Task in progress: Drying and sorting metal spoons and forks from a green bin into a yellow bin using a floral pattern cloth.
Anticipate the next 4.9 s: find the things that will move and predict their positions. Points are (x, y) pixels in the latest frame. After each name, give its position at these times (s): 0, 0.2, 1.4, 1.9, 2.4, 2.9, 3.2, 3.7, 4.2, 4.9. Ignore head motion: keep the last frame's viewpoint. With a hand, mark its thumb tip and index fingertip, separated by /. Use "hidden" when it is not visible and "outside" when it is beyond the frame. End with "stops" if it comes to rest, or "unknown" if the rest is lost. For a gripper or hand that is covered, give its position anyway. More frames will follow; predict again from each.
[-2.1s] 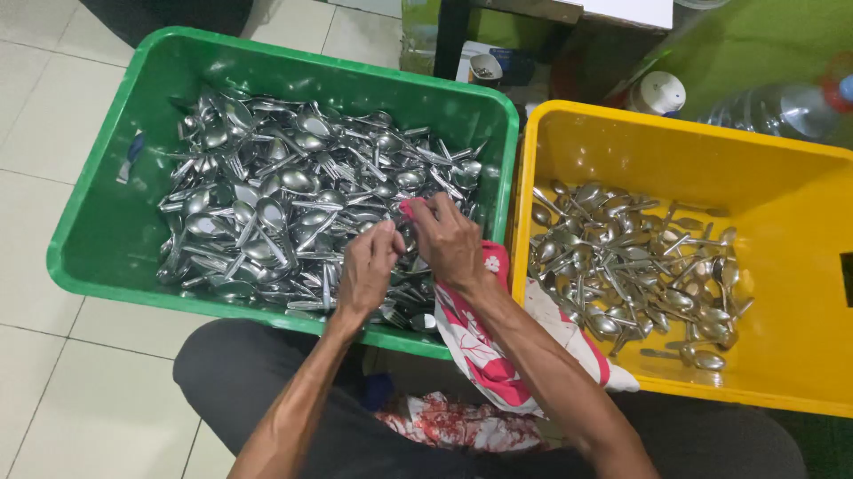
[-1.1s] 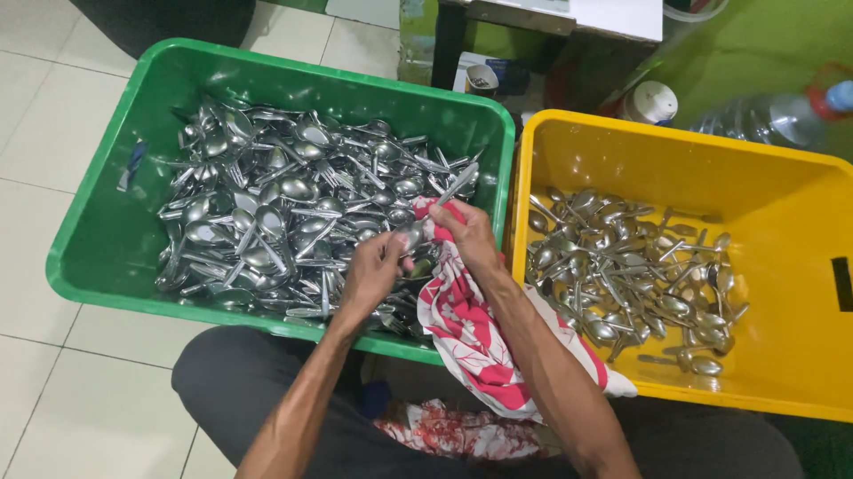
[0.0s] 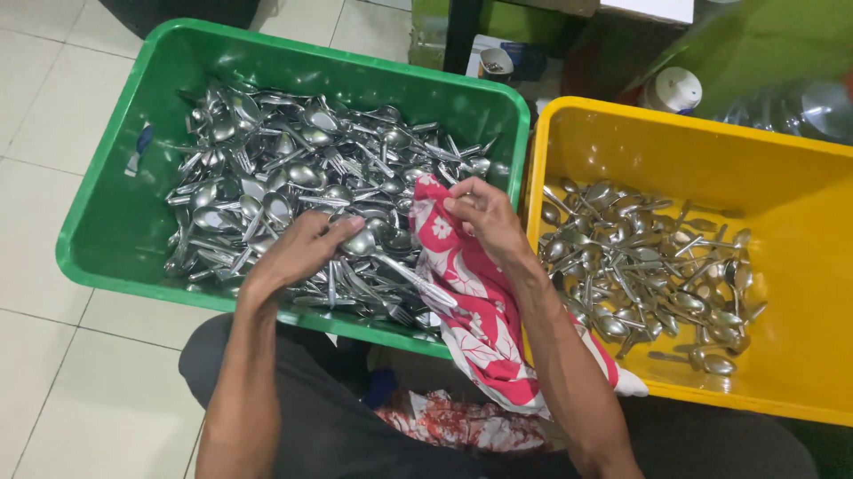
red and white floral cloth: (482, 306) (483, 318) (482, 328) (485, 333) (490, 330) (488, 326) (487, 325) (493, 341) (491, 326) (490, 323)
metal spoon: (393, 265) (431, 256) (397, 235) (380, 230) (444, 145) (450, 148) (450, 147) (375, 192) (414, 193) (406, 205)
left hand: (353, 223)/(331, 261) (385, 220)/(391, 243) (395, 218)/(387, 240) (364, 206)/(361, 218) (447, 269)/(442, 281) (449, 255)/(430, 275) (433, 260)/(441, 238) (399, 211)/(429, 210) (402, 212)/(423, 222) (398, 226)/(414, 223)
right hand: (445, 206)/(450, 194) (440, 208)/(440, 201) (414, 247)/(405, 234) (417, 253)/(426, 270) (462, 194)/(447, 204) (463, 201)/(453, 196) (465, 202)/(455, 193) (415, 241)/(406, 241) (451, 196)/(454, 182) (478, 179)/(475, 168)

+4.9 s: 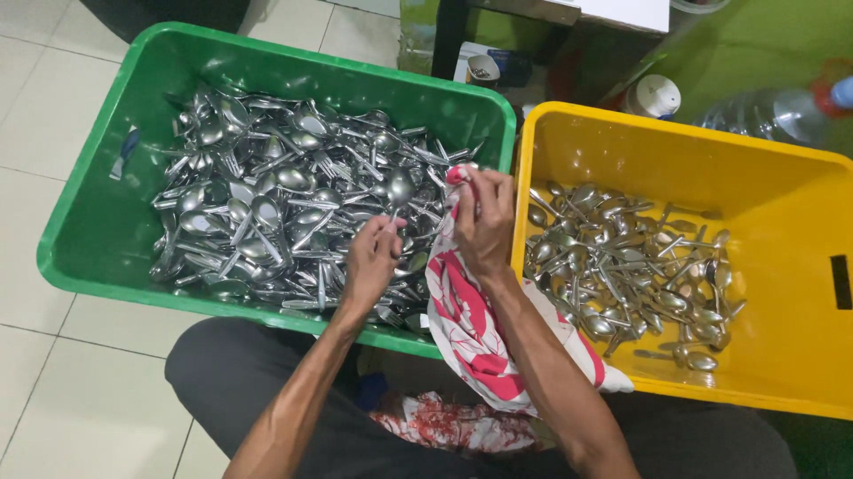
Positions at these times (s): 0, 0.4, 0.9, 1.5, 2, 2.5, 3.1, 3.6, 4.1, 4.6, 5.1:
red and white floral cloth: (480, 323) (477, 327) (487, 343) (494, 352) (481, 340) (487, 343) (492, 338) (507, 353) (490, 319) (486, 321) (486, 312)
metal spoon: (396, 208) (425, 234) (421, 271) (390, 239) (368, 230) (344, 189) (413, 227) hidden hidden hidden hidden
left hand: (388, 228)/(404, 226) (419, 252)/(431, 248) (409, 216)/(398, 200) (373, 206)/(397, 207) (346, 187)/(368, 199) (349, 203)/(367, 195) (400, 241)/(408, 229) (559, 272)/(566, 220) (434, 242)/(420, 228) (424, 231)/(420, 212) (316, 206)/(315, 205)
right hand: (467, 181)/(464, 170) (450, 185)/(444, 181) (415, 226)/(421, 235) (395, 254)/(393, 257) (391, 261)/(387, 268) (419, 232)/(406, 236) (426, 208)/(429, 207) (420, 245)/(421, 232) (446, 221)/(436, 212) (446, 221)/(443, 221) (473, 201)/(468, 197)

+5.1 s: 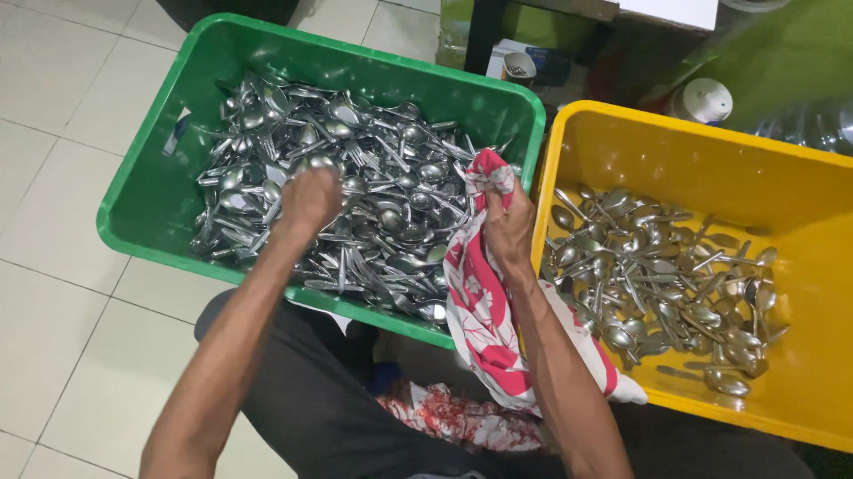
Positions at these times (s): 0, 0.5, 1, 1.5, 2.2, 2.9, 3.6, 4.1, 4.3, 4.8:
red and white floral cloth: (493, 303) (496, 301) (496, 305) (496, 312) (497, 327) (494, 324) (503, 332) (494, 328) (491, 308) (486, 311)
metal spoon: hidden (284, 172) (314, 160) (408, 189) (425, 213) (421, 214) (412, 214) (428, 211) (423, 190) (445, 208)
left hand: (338, 191)/(336, 190) (292, 188)/(290, 188) (282, 173)/(291, 181) (372, 206)/(377, 212) (409, 218)/(413, 222) (406, 217)/(412, 222) (404, 215)/(413, 219) (407, 217)/(411, 222) (387, 204)/(395, 208) (433, 233)/(438, 215)
right hand: (488, 191)/(483, 188) (485, 192)/(481, 190) (500, 183)/(486, 187) (480, 188)/(470, 188) (443, 212)/(444, 211) (450, 205)/(454, 204) (423, 226)/(423, 227) (454, 201)/(453, 202) (479, 185)/(476, 189) (463, 185)/(461, 197)

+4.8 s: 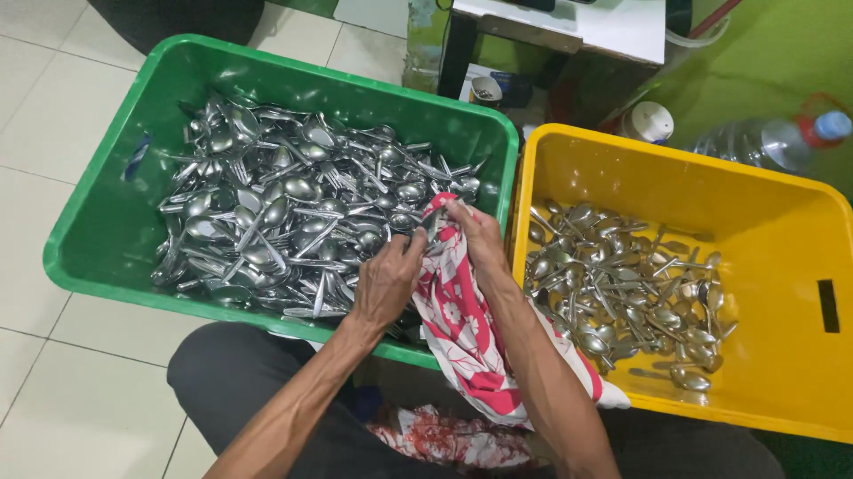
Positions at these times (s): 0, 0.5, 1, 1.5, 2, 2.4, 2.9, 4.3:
metal spoon: (429, 226) (429, 217) (422, 232) (418, 242) (398, 236) (430, 180) (433, 177) (420, 233)
left hand: (418, 251)/(422, 233) (418, 243)/(417, 246) (419, 245)/(417, 256) (410, 249)/(406, 257) (383, 232)/(387, 235) (450, 285)/(444, 280) (445, 275)/(440, 248) (413, 243)/(418, 265)
right hand: (446, 204)/(444, 215) (448, 203)/(442, 212) (444, 209)/(436, 207) (439, 210)/(435, 206) (443, 241)/(437, 242) (460, 207)/(456, 200) (463, 204)/(458, 199) (436, 217)/(427, 204)

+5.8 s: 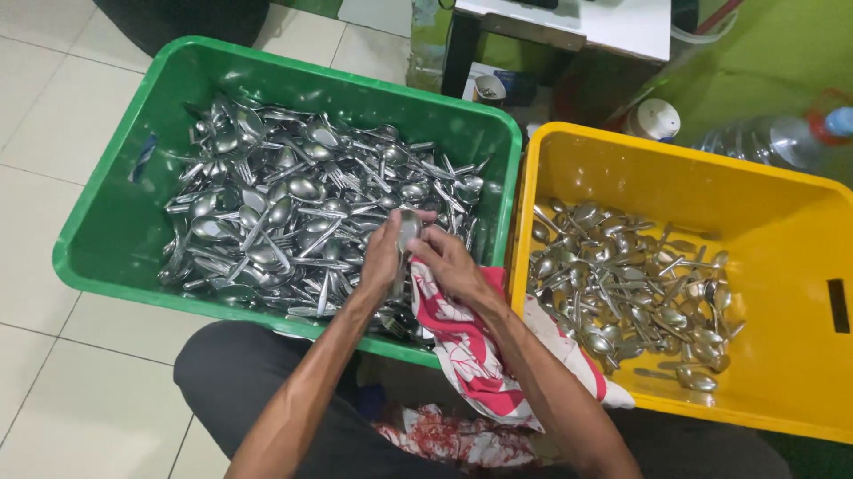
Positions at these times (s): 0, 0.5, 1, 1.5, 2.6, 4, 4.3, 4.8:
red and white floral cloth: (486, 349) (479, 339) (496, 348) (499, 349) (497, 352) (501, 350) (477, 327) (507, 343)
metal spoon: (404, 246) (387, 249) (394, 240) (405, 234) (389, 240) (394, 239) (395, 234) (364, 227)
left hand: (401, 210)/(430, 217) (366, 209)/(389, 208) (375, 210)/(411, 211) (378, 214)/(398, 200) (371, 206)/(395, 200) (366, 194)/(404, 196) (400, 204)/(399, 190) (324, 196)/(340, 184)
right hand: (414, 247)/(413, 254) (408, 235)/(406, 228) (401, 233)/(396, 228) (403, 249)/(397, 245) (391, 252)/(379, 249) (418, 271)/(414, 284) (461, 221)/(443, 215) (389, 278)/(383, 246)

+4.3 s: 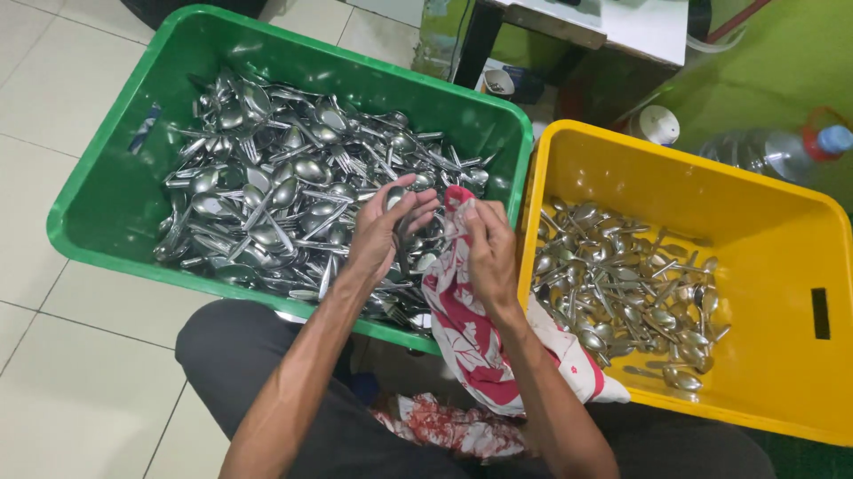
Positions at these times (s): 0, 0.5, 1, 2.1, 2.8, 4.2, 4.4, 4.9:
red and white floral cloth: (482, 319) (511, 337) (494, 337) (483, 346) (487, 338) (576, 272) (535, 315) (524, 315)
metal spoon: (399, 224) (369, 214) (415, 224) (710, 275) stops
metal spoon: hidden hidden hidden hidden (332, 215) (417, 192) (425, 195) (422, 207)
left hand: (412, 192)/(410, 178) (334, 179)/(351, 169) (405, 205)/(423, 199) (344, 210)/(337, 199) (334, 244)/(329, 225) (396, 223)/(407, 229) (403, 225)/(412, 230) (408, 227)/(415, 235)
right hand: (473, 213)/(454, 206) (396, 266)/(392, 233) (437, 214)/(435, 198) (417, 265)/(418, 252) (419, 261)/(416, 251) (653, 156)/(675, 154) (466, 172)/(476, 163) (441, 186)/(440, 182)

